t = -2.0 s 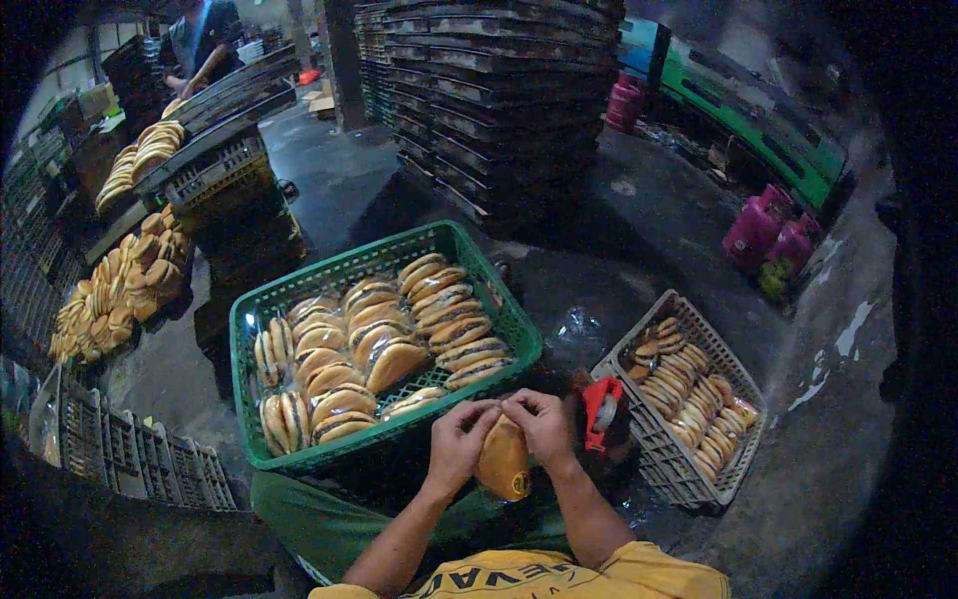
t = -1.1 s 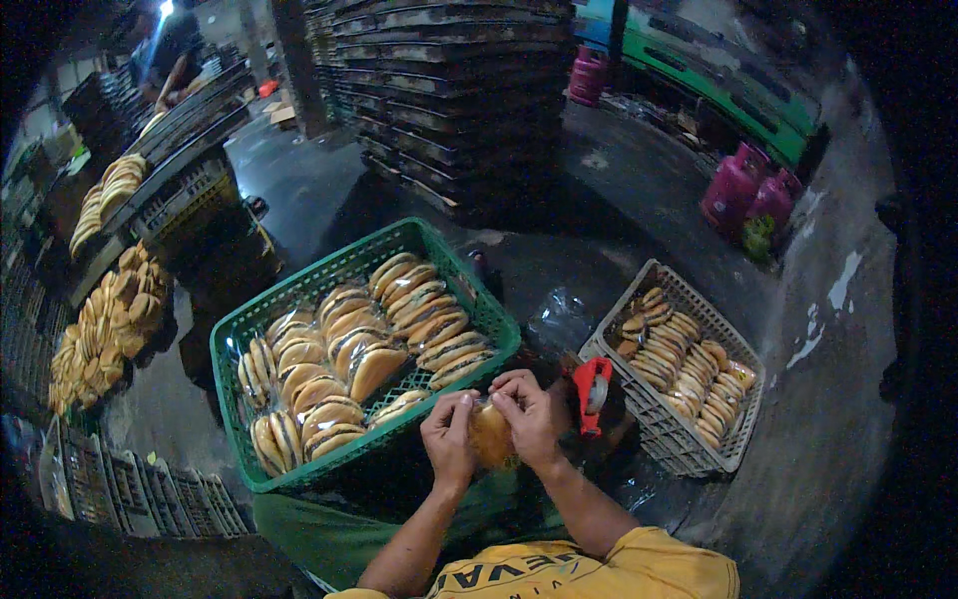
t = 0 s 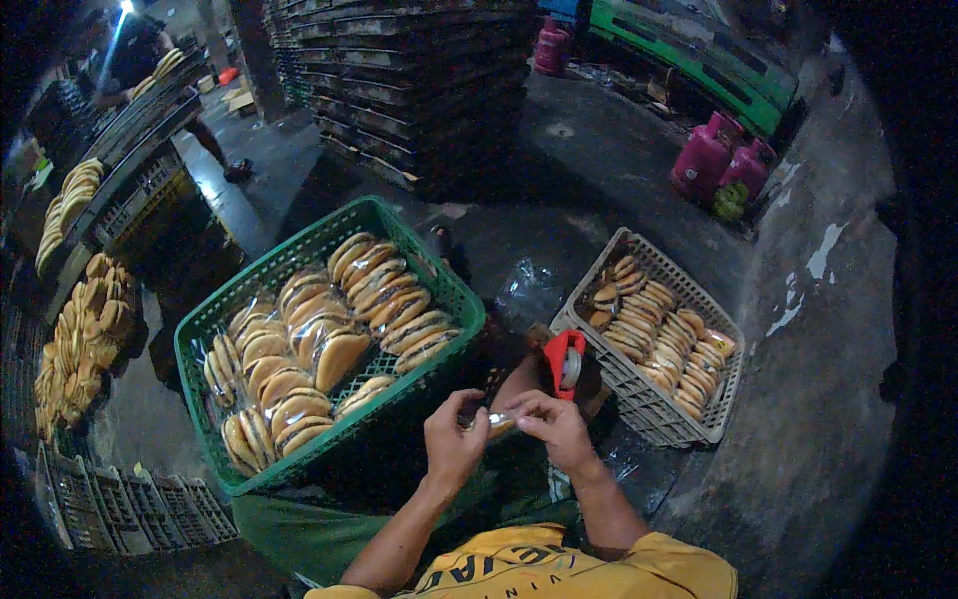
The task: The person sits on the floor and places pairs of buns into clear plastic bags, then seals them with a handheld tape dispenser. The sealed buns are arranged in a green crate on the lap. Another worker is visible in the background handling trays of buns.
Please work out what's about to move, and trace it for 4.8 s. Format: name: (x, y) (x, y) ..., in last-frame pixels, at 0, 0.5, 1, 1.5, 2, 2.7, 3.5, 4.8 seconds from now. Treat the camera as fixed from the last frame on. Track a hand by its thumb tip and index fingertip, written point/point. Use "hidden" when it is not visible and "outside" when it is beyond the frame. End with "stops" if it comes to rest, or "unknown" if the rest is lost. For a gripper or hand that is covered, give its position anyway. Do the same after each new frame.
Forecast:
bagged bun pair: (498, 425) (456, 419) (372, 368) (363, 373) (353, 379) stops
bagged bun pair: (340, 358) (340, 358) (340, 358) (345, 345) (417, 407) (423, 441) (444, 418) (483, 412)
left hand: (484, 411)/(479, 395) (453, 418)/(431, 375) (378, 366)/(363, 351) (320, 358)/(336, 346) (400, 410)/(390, 366) (395, 399)/(398, 384) (429, 391)/(421, 386) (466, 405)/(460, 391)
right hand: (521, 420)/(520, 415) (466, 426)/(474, 404) (346, 314)/(345, 300) (368, 409)/(362, 394) (429, 359)/(426, 366) (413, 400)/(410, 398) (445, 386)/(442, 379) (487, 411)/(489, 396)

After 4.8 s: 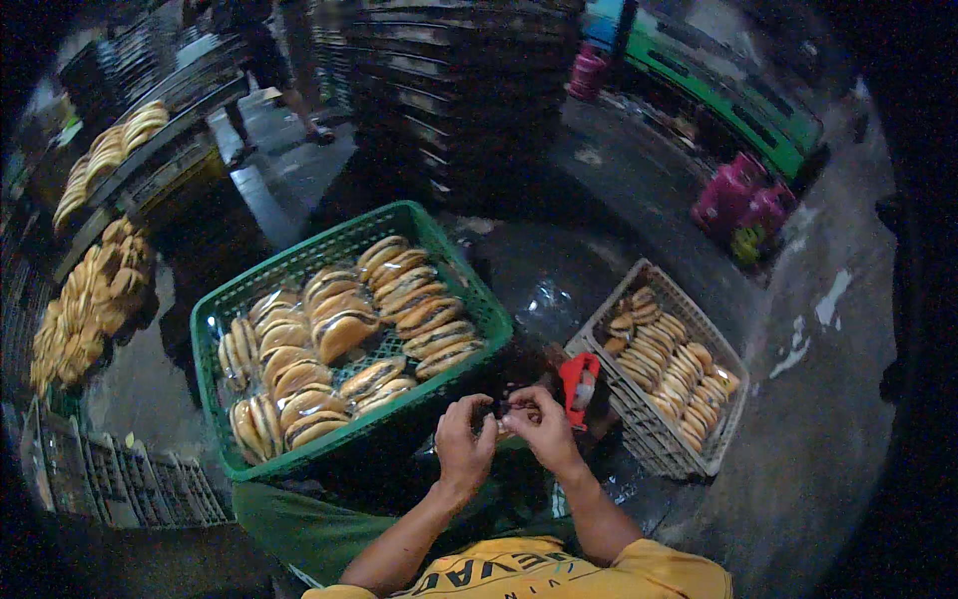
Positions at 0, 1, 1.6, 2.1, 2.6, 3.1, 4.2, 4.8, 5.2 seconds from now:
bagged bun pair: (501, 422) (364, 357) stops
bagged bun pair: (344, 334) (335, 323) (424, 424) (429, 451) (453, 449) (448, 432) (496, 438) (472, 423) (355, 336)
left hand: (486, 414)/(483, 400) (317, 334)/(329, 337) (419, 422)/(400, 375) (431, 445)/(431, 423) (425, 401)/(431, 398) (437, 399)/(430, 386) (486, 419)/(478, 398) (475, 423)/(460, 389) (366, 342)/(357, 314)
right hand: (506, 422)/(509, 408) (339, 311)/(340, 298) (441, 378)/(437, 382) (428, 412)/(423, 419) (452, 408)/(447, 405) (457, 403)/(458, 393) (562, 432)/(566, 435) (480, 426)/(484, 403) (378, 282)/(376, 278)

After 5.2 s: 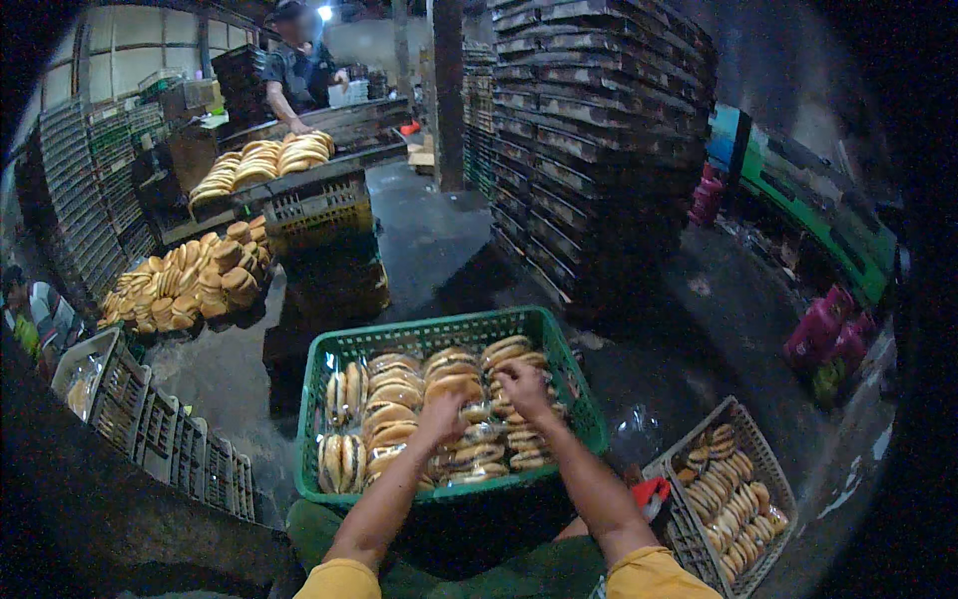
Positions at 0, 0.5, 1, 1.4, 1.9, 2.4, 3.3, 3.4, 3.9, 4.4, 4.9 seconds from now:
bagged bun pair: (454, 388) (457, 381) (510, 482) (512, 511) (521, 534) (527, 517) (567, 527) (564, 526) (567, 529) (502, 415) (456, 398)
left hand: (472, 423)/(470, 396) (445, 381)/(444, 387) (513, 488)/(503, 456) (505, 507)/(513, 479) (506, 479)/(512, 477) (526, 489)/(519, 477) (566, 507)/(566, 490) (564, 507)/(564, 489) (563, 513)/(561, 498) (505, 444)/(494, 408) (450, 379)/(445, 359)
right hand: (501, 374)/(499, 370) (463, 387)/(466, 379) (540, 460)/(534, 461) (523, 479)/(511, 485) (527, 496)/(525, 496) (537, 493)/(540, 483) (633, 531)/(629, 540) (626, 538)/(622, 546) (577, 524)/(580, 513) (554, 439)/(566, 445) (520, 444)/(537, 441)

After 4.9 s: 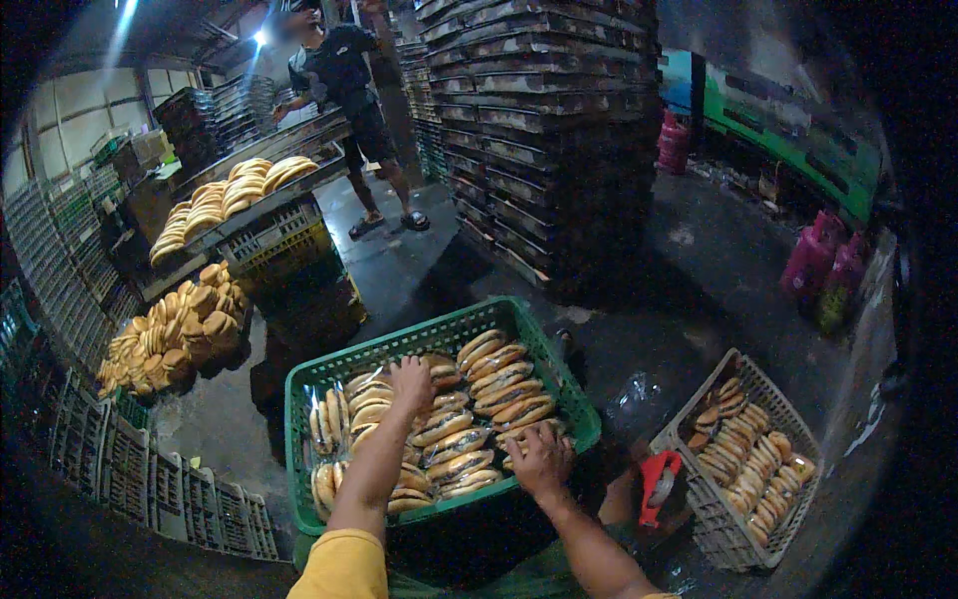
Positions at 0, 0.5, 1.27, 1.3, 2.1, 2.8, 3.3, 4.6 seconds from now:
bagged bun pair: (431, 374) (474, 449) (498, 531) (497, 531) (549, 531) (584, 541) (568, 533) (436, 384)
left hand: (432, 386)/(423, 367) (449, 470)/(442, 430) (491, 509)/(497, 494) (494, 514)/(501, 501) (544, 504)/(531, 490) (583, 524)/(579, 510) (568, 520)/(561, 504) (422, 368)/(419, 354)
right hand: (508, 445)/(526, 438) (498, 450)/(492, 435) (505, 488)/(501, 496) (503, 492)/(499, 498) (554, 510)/(557, 504) (659, 508)/(660, 515) (615, 527)/(616, 524) (519, 423)/(524, 421)

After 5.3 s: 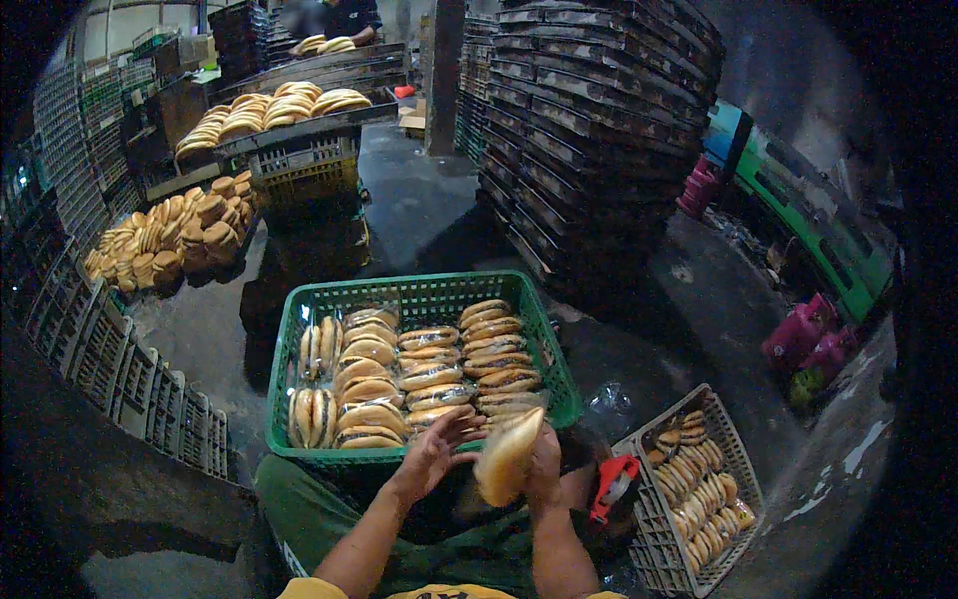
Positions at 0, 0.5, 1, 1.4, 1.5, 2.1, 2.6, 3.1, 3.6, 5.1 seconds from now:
bagged bun pair: (507, 457) (465, 473) (488, 498) (494, 481) (500, 479) (527, 506) (529, 509) (527, 467) (432, 320) (428, 319)
bagged bun pair: (370, 439) (370, 439) (370, 439) (370, 439) (370, 439) (370, 439) (370, 439) (370, 439) (370, 439) (499, 479)
left hand: (454, 447)/(477, 413) (467, 450)/(475, 431) (494, 450)/(493, 445) (503, 452)/(497, 439) (506, 454)/(503, 444) (535, 486)/(538, 473) (530, 492)/(533, 480) (521, 488)/(524, 449) (427, 323)/(430, 303) (387, 471)/(429, 421)
right hand: (525, 419)/(506, 421) (496, 444)/(488, 434) (503, 447)/(504, 444) (514, 453)/(517, 447) (518, 449)/(519, 446) (598, 509)/(594, 513) (556, 509)/(559, 506) (556, 447)/(552, 446) (502, 407)/(511, 409) (508, 448)/(492, 446)

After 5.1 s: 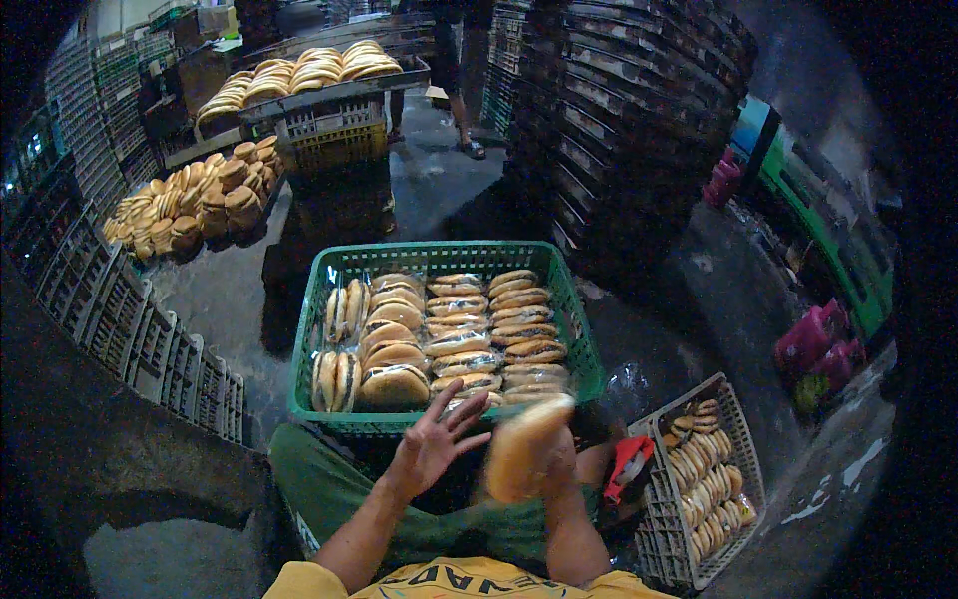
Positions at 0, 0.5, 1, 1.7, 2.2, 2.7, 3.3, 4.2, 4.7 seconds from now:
bagged bun pair: (525, 449) (476, 466) (498, 471) (545, 457) (556, 477) (532, 466) (419, 384) (384, 405) (384, 405)
bagged bun pair: (394, 388) (394, 388) (394, 388) (394, 388) (394, 388) (394, 388) (394, 388) (441, 404) (482, 447)
left hand: (420, 436)/(460, 387) (471, 445)/(486, 426) (488, 421)/(494, 420) (524, 435)/(524, 430) (535, 459)/(537, 448) (521, 452)/(520, 437) (436, 409)/(417, 372) (432, 408)/(431, 379) (478, 442)/(476, 399)
right hand: (538, 417)/(522, 415) (482, 443)/(473, 447) (506, 435)/(503, 436) (535, 435)/(535, 434) (611, 486)/(606, 495) (550, 477)/(550, 473) (484, 379)/(499, 384) (474, 405)/(476, 400) (509, 405)/(502, 418)

